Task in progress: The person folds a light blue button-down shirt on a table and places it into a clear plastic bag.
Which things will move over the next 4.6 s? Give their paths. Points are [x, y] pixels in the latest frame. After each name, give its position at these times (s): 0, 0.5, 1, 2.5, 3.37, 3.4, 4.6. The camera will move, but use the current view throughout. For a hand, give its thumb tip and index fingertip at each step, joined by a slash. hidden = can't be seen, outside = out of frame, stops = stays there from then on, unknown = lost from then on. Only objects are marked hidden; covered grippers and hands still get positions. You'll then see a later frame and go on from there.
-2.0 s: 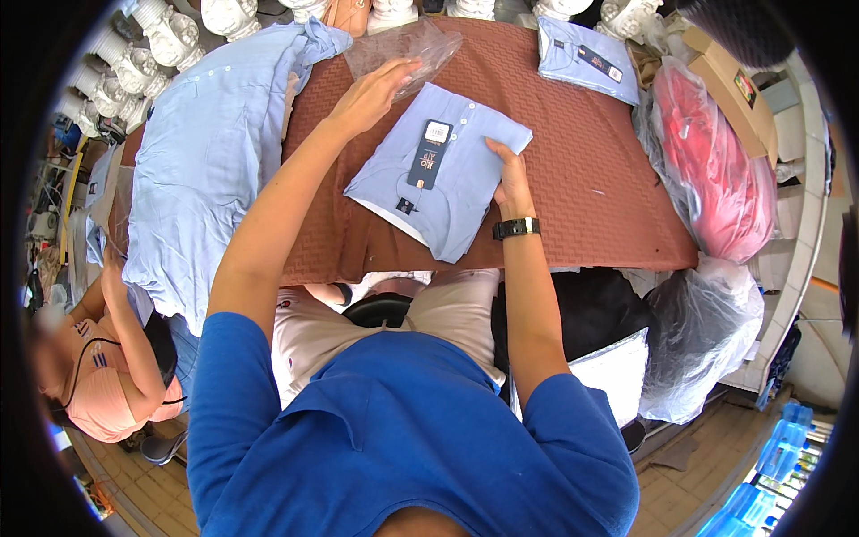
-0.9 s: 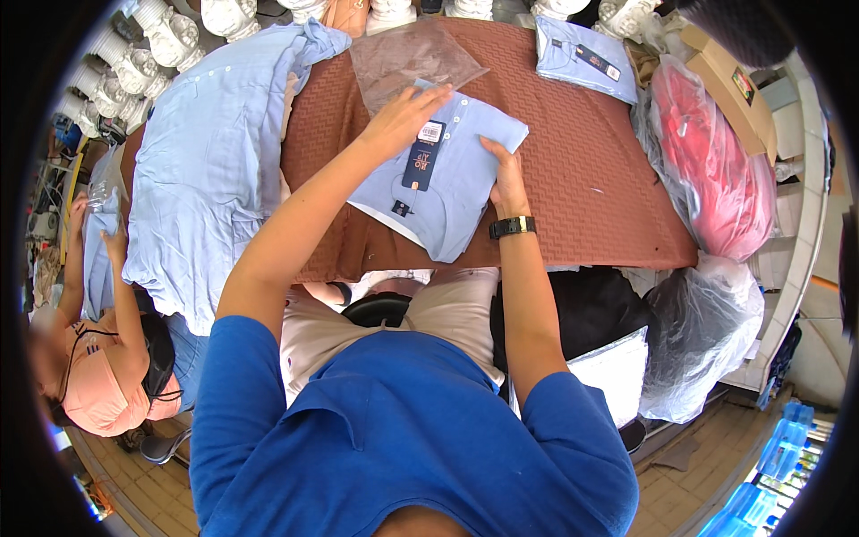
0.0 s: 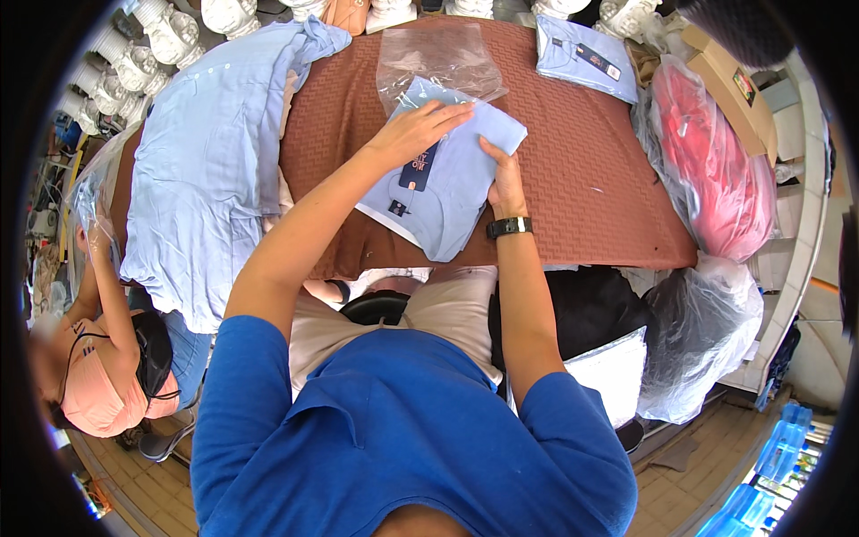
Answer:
folded light blue shirt with tag: [440, 165] [436, 168] [433, 169] [429, 164] [429, 163] [428, 163] [421, 165]
clear plastic bag: [438, 63] [443, 66] [456, 64] [451, 71] stops
left hand: [433, 129]/[470, 113] [431, 123]/[476, 103] [435, 126]/[489, 108] [461, 133]/[508, 120] [446, 141]/[480, 127] [449, 140]/[480, 124] [467, 130]/[490, 114]
right hand: [481, 139]/[485, 124] [475, 137]/[480, 120] [469, 134]/[474, 111] [481, 123]/[477, 115] [482, 118]/[489, 113] [483, 118]/[488, 113] [480, 114]/[478, 93]

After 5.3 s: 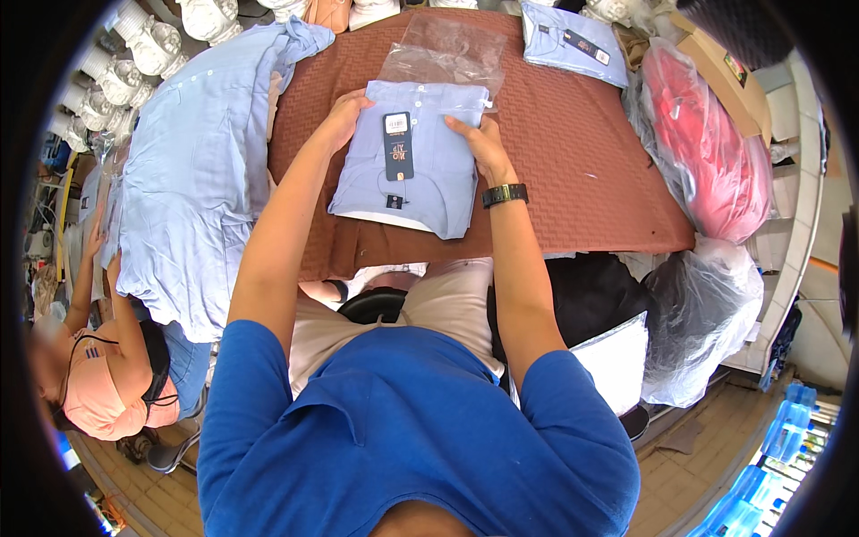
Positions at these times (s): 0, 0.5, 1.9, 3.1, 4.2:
folded light blue shirt with tag: [413, 154] [408, 155] [419, 149] [421, 182] [431, 183]
clear plastic bag: [442, 62] [439, 63] [444, 82] [445, 58] [439, 68]
left hand: [379, 101]/[384, 87] [376, 88]/[378, 77] [372, 178]/[372, 174] [374, 90]/[387, 84] [382, 111]/[411, 94]
right hand: [450, 117]/[456, 109] [466, 113]/[504, 89] [471, 189]/[471, 197] [477, 82]/[497, 64] [473, 139]/[478, 129]

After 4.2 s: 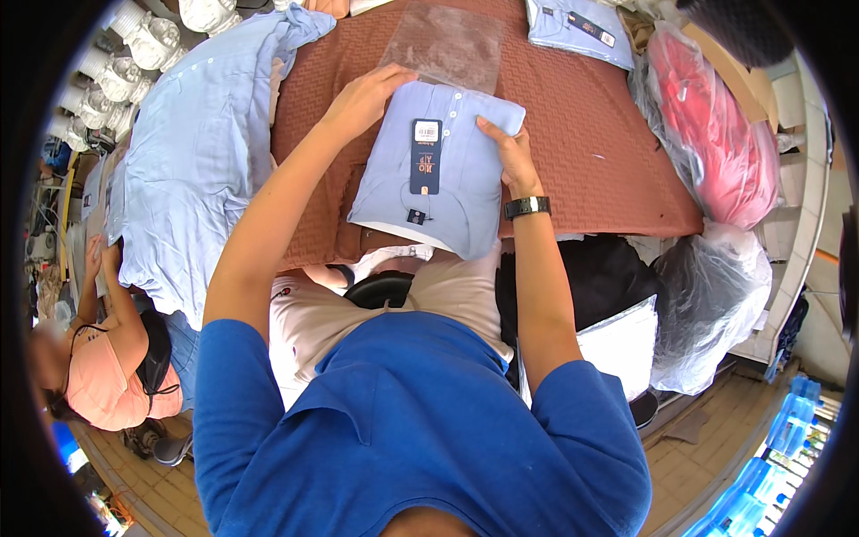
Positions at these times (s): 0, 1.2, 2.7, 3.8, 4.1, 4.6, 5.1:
folded light blue shirt with tag: [438, 164] [429, 165] [420, 165] [418, 162] [417, 160] [417, 158] [409, 153]
clear plastic bag: [444, 48] [388, 59] [392, 65] [400, 70] [407, 72] stops
left hand: [387, 92]/[416, 75] [407, 117]/[438, 89] [440, 103]/[475, 79] [446, 127]/[484, 103] [438, 134]/[474, 110] [436, 138]/[463, 118] [405, 160]/[446, 132]
right hand: [480, 119]/[485, 110] [485, 105]/[472, 103] [466, 93]/[465, 80] [468, 118]/[461, 123] [472, 115]/[469, 120] [469, 127]/[461, 136] [461, 122]/[464, 128]

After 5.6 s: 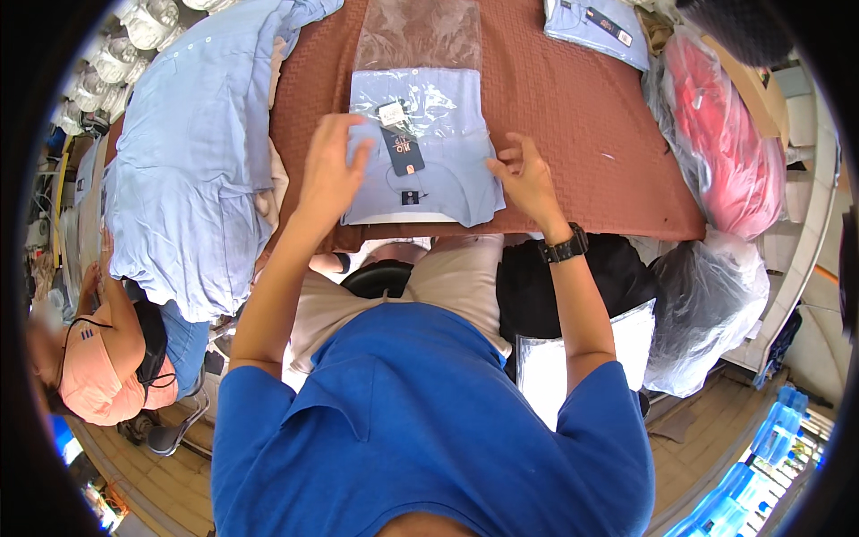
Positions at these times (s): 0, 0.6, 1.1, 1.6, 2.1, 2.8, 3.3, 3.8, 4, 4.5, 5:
left hand: [372, 146]/[373, 124] [359, 185]/[347, 181] [365, 203]/[355, 199] [381, 216]/[365, 205] [389, 198]/[392, 198] [397, 186]/[404, 188] [401, 189]/[407, 190] [395, 190]/[390, 190] [390, 188]/[387, 198] [437, 142]/[463, 119] [461, 131]/[487, 116]
right hand: [488, 159]/[508, 142] [485, 173]/[498, 172] [496, 180]/[507, 182] [481, 186]/[481, 196] [479, 186]/[472, 179] [477, 182]/[469, 175] [464, 172]/[442, 164] [449, 175]/[425, 173] [448, 174]/[428, 170] [443, 177]/[434, 167] [440, 171]/[438, 157]

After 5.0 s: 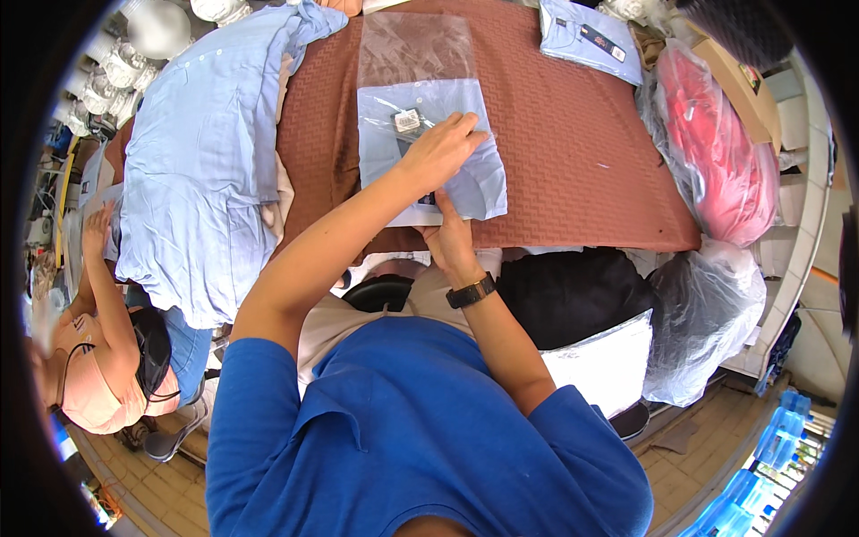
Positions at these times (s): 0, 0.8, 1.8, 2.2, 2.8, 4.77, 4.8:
folded light blue shirt with tag: [428, 148] [436, 138] [423, 136] [430, 132] [426, 129] [426, 117] [426, 117]
clear plastic bag: [420, 81] [429, 80] [413, 87] [419, 89] [418, 93] [424, 115] [424, 115]
left hand: [460, 148]/[485, 133] [386, 133]/[385, 124] [444, 156]/[463, 135] [447, 162]/[468, 141] [438, 162]/[456, 140] [464, 193]/[486, 171] [464, 195]/[484, 172]
right hand: [440, 187]/[438, 174] [447, 172]/[442, 163] [438, 174]/[439, 160] [445, 171]/[446, 156] [440, 164]/[439, 150] [442, 170]/[441, 169] [442, 170]/[441, 169]

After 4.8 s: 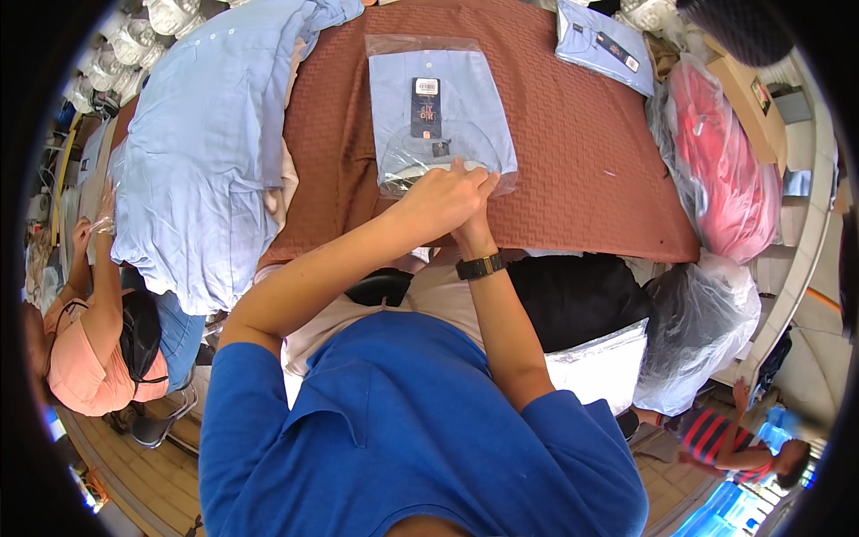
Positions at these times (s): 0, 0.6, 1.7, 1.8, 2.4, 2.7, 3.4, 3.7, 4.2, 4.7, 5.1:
folded light blue shirt with tag: [439, 113] [433, 99] [427, 125] [428, 122] [432, 123] [434, 120] [399, 127] stops
clear plastic bag: [438, 111] [437, 129] [430, 151] [431, 149] [435, 148] [438, 146] [406, 148] stops
left hand: [472, 194]/[494, 173] [481, 224]/[497, 197] [471, 140]/[482, 102] [471, 145]/[481, 109] [384, 166]/[377, 136] [400, 177]/[399, 144] [328, 157]/[335, 150] [354, 178]/[344, 146] [401, 102]/[390, 75] [364, 201]/[369, 157] [375, 259]/[376, 241]
right hand: [451, 167]/[449, 166] [446, 145]/[446, 151] [473, 260]/[468, 250] [497, 187]/[498, 185] [479, 154]/[497, 149] [479, 135]/[477, 135] [372, 201]/[388, 191] [429, 158]/[431, 129] [403, 99]/[396, 74] [456, 163]/[449, 134] [438, 269]/[432, 240]

